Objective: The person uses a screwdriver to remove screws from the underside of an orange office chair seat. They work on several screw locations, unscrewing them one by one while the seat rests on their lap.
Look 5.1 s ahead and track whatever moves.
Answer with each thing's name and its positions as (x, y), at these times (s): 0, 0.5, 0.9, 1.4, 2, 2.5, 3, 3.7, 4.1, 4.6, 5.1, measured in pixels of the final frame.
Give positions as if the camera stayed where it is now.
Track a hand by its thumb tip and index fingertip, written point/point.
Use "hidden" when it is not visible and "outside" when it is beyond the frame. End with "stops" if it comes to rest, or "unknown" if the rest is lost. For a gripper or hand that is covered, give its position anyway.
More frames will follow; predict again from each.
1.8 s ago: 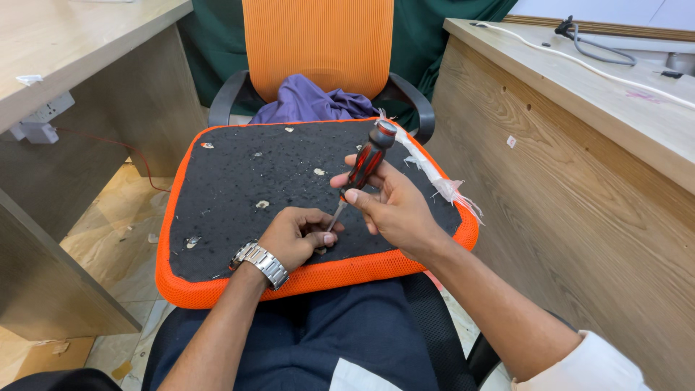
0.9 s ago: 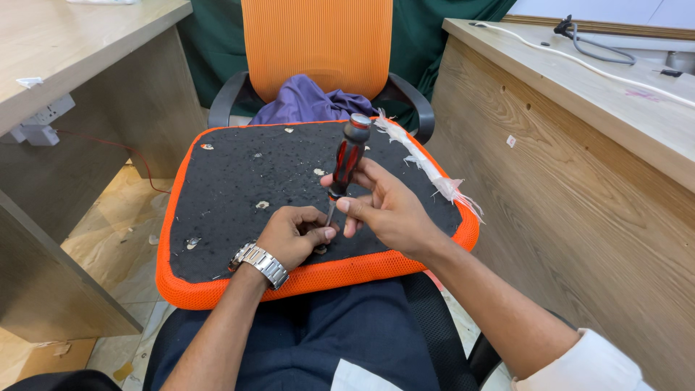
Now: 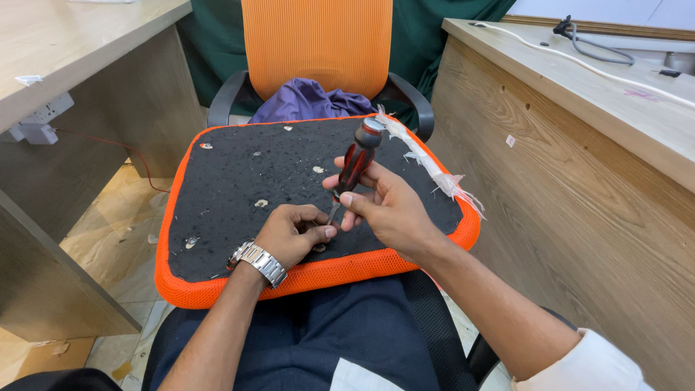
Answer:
red and black screwdriver: (354, 167) (357, 168) (357, 168) (353, 170) (346, 168) (348, 169) (351, 172) (349, 172) (341, 172) (345, 170) (340, 175)
right hand: (343, 197)/(336, 162) (342, 195)/(343, 171) (348, 194)/(344, 156) (340, 197)/(336, 164) (333, 195)/(330, 167) (337, 198)/(333, 169) (333, 197)/(331, 174) (346, 199)/(333, 169) (334, 202)/(336, 184) (337, 201)/(332, 176) (330, 200)/(330, 171)

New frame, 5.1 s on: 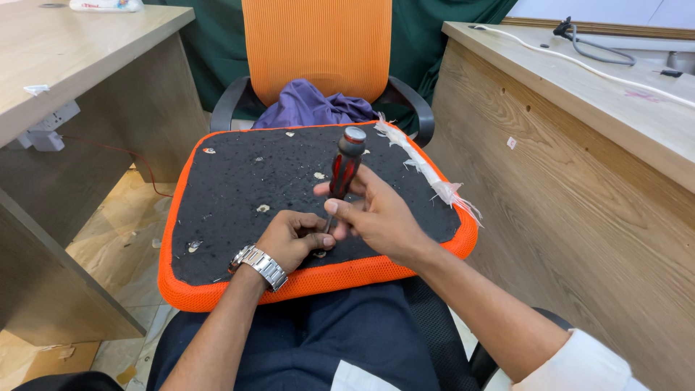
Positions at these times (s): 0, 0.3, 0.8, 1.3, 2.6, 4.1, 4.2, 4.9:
red and black screwdriver: (340, 180) (341, 183) (341, 184) (344, 181) (345, 172) (396, 166) (408, 161) (457, 199)
orange chair seat with black underside: (314, 206) (314, 206) (314, 206) (314, 206) (314, 206) (311, 205) (311, 205) (332, 234)
left hand: (334, 240)/(334, 241) (332, 242)/(336, 236) (331, 246)/(338, 239) (323, 252)/(338, 237) (325, 249)/(334, 235) (223, 220)/(191, 190) (221, 214)/(186, 192) (226, 240)/(179, 201)
right hand: (330, 205)/(330, 177) (333, 210)/(328, 188) (329, 210)/(327, 178) (332, 204)/(330, 185) (327, 188)/(328, 179) (401, 178)/(413, 176) (412, 174)/(423, 172) (469, 202)/(473, 211)

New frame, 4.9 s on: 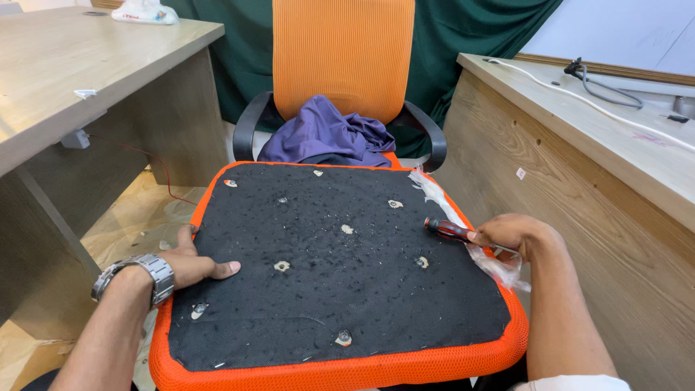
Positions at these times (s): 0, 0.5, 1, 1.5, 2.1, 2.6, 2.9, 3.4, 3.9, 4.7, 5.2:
red and black screwdriver: (458, 232) (284, 225) (203, 188) (190, 201) (186, 205) (191, 206) (186, 212) (181, 217) (185, 207) (188, 208) (161, 215)
orange chair seat with black underside: (338, 265) (331, 246) (332, 253) (320, 258) stops
left hand: (234, 270)/(189, 227) (213, 240)/(201, 212) (179, 275)/(190, 252) (179, 278)/(185, 258) (188, 273)/(184, 261) (193, 275)/(188, 264) (194, 276)/(191, 268) (183, 274)/(180, 272) (185, 269)/(181, 270) (189, 272)/(176, 275) (190, 270)/(184, 271)
right hand: (470, 236)/(474, 245) (287, 238)/(288, 231) (193, 207)/(200, 182) (169, 222)/(177, 193) (170, 227)/(177, 201) (169, 224)/(177, 202) (157, 197)/(176, 185) (150, 204)/(169, 200) (163, 234)/(166, 206) (163, 236)/(178, 210) (146, 246)/(157, 213)

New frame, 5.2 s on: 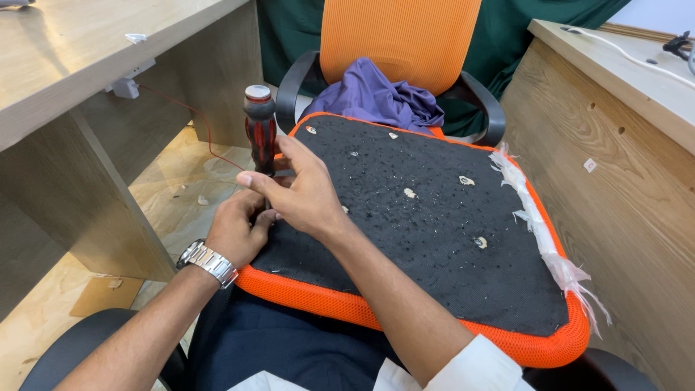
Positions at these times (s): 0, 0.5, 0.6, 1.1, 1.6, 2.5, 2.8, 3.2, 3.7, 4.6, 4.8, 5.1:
red and black screwdriver: (263, 147) (280, 138) (286, 142) (288, 141) (280, 141) (290, 139) (286, 136) (295, 144) (292, 144) (307, 142) (309, 142) (283, 142)
right hand: (248, 177)/(257, 145) (265, 165)/(269, 139) (262, 171)/(273, 146) (267, 167)/(272, 142) (262, 170)/(267, 147) (276, 168)/(274, 144) (270, 167)/(279, 145) (268, 185)/(274, 152) (271, 196)/(271, 179) (273, 190)/(280, 188) (274, 191)/(275, 176) (273, 192)/(266, 175)

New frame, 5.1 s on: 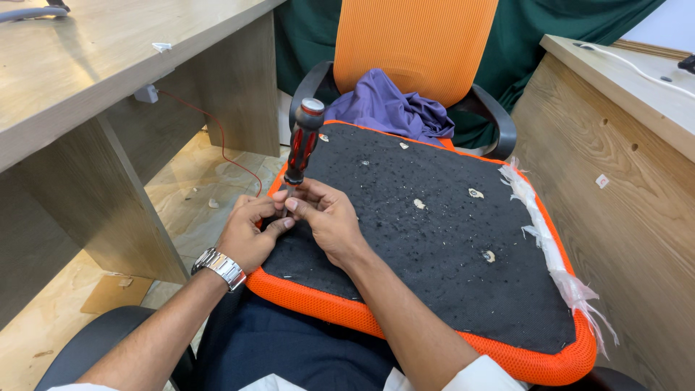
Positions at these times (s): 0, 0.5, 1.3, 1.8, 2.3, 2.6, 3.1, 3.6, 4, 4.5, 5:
red and black screwdriver: (300, 154) (323, 153) (316, 147) (318, 157) (317, 152) (306, 148) (320, 148) (310, 150) (310, 144) (306, 141) (315, 141)
left hand: (292, 222)/(289, 214) (294, 221)/(291, 212) (296, 228)/(282, 221) (290, 223)/(290, 215) (293, 223)/(290, 218) (294, 223)/(287, 219) (291, 225)/(290, 213) (293, 229)/(287, 220) (295, 233)/(285, 217) (294, 232)/(279, 223) (291, 222)/(282, 217)

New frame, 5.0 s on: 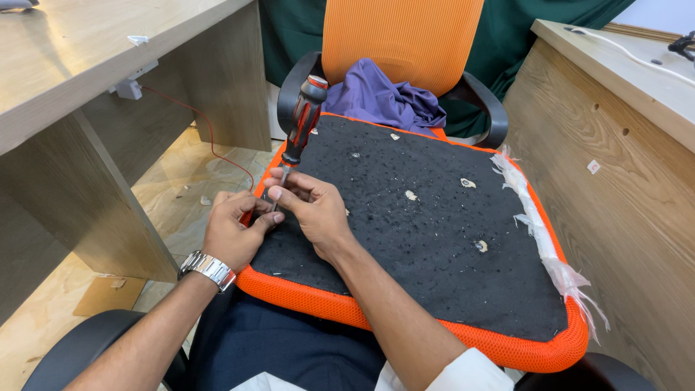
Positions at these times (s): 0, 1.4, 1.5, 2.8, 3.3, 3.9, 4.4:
red and black screwdriver: (300, 134) (296, 151) (302, 147) (301, 137) (288, 134) (284, 143) (291, 133)
right hand: (275, 193)/(273, 180) (270, 203)/(267, 194) (273, 199)/(270, 189) (274, 196)/(268, 189) (267, 196)/(265, 184) (265, 203)/(263, 193) (268, 195)/(274, 195)

